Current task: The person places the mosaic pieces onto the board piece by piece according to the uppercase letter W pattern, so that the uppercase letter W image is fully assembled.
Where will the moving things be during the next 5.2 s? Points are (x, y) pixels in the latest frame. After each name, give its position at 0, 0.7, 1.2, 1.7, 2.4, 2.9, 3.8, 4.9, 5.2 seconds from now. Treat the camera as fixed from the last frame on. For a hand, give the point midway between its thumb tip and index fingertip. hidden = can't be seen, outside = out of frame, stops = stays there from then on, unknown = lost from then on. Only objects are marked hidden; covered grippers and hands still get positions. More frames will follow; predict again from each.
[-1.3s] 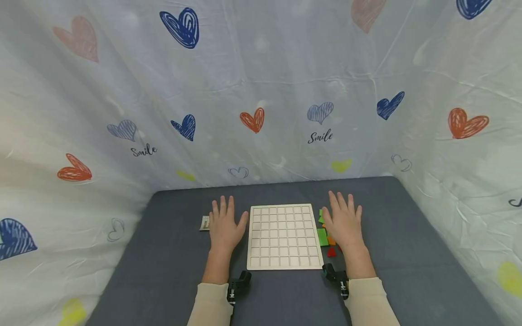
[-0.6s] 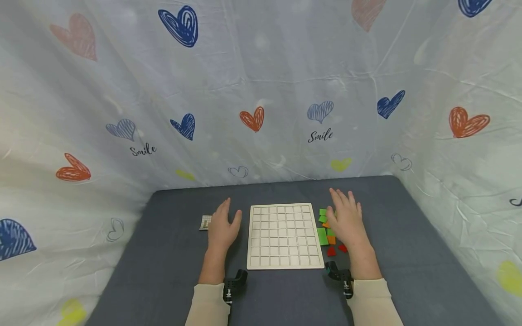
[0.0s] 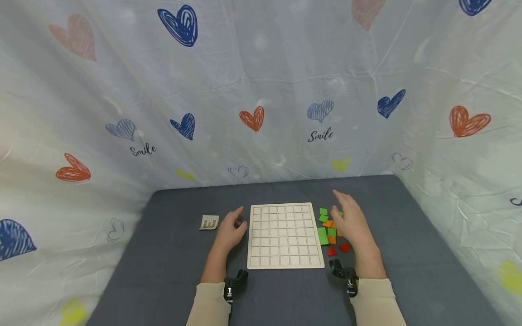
green square tile: (341, 215) (341, 215) (341, 215) (338, 214) (331, 203) (310, 206) (300, 223) stops
left hand: (242, 215) (249, 219) stops
right hand: (333, 199) (339, 205) (343, 216) (341, 217) (334, 204) (312, 207) (301, 222) (316, 208) (325, 208)

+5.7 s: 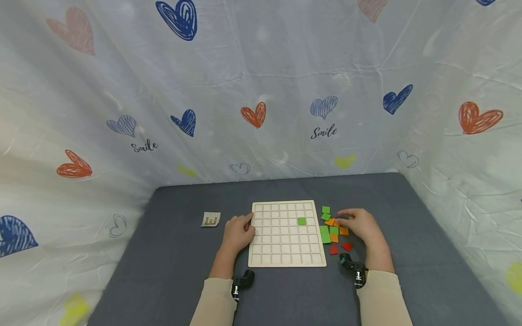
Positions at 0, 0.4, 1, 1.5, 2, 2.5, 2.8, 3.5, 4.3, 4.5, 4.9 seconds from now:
orange square tile: (329, 222) (330, 222) (331, 220) (336, 210) (315, 215) (304, 228) stops
right hand: (335, 217) (331, 222) (332, 221) (338, 211) (317, 215) (305, 228) (303, 229) (303, 229) (330, 213) (331, 216) (328, 220)

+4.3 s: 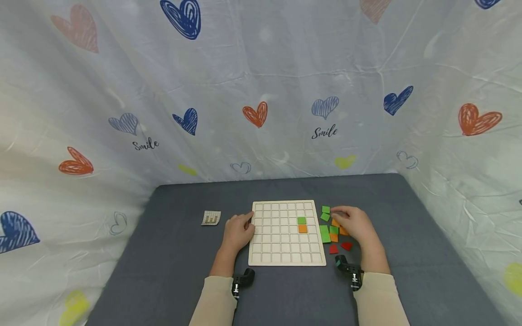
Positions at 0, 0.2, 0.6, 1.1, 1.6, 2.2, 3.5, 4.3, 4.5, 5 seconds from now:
green square tile: (325, 216) (325, 216) (325, 216) (326, 215) (326, 210) (311, 218) (303, 239) stops
right hand: (330, 213) (331, 215) (328, 219) (329, 218) (329, 212) (314, 219) (306, 240) (313, 227) (320, 223) (341, 244)

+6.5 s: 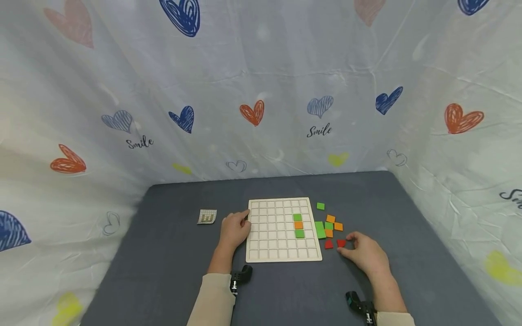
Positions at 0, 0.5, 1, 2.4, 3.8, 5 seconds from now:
red quarter-circle tile: (341, 243) (342, 242) (340, 239) (301, 243) stops
right hand: (342, 247) (342, 245) (339, 242) (300, 246) (312, 235) (324, 234)

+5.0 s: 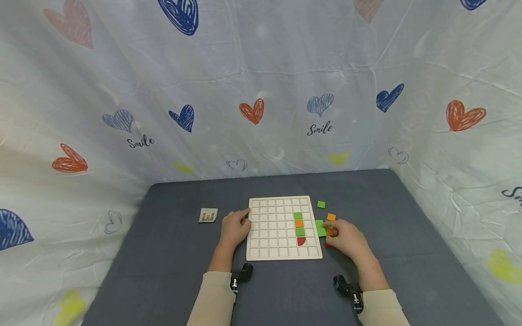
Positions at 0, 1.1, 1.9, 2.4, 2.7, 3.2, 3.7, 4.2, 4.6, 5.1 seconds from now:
green square tile: (321, 231) (308, 224) (292, 240) stops
right hand: (324, 233) (311, 226) (292, 240) (293, 242) (292, 240) (310, 227) (334, 224) (342, 227) (343, 227) (342, 220)

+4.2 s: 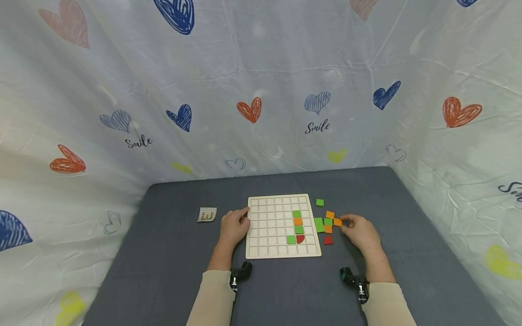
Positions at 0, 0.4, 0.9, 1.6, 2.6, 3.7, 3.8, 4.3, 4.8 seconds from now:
orange square tile: (338, 222) (338, 223) (337, 215) (301, 222) (281, 240) stops
right hand: (341, 224) (342, 225) (340, 217) (303, 224) (283, 241) (310, 225) (316, 225) (323, 228) (324, 223)

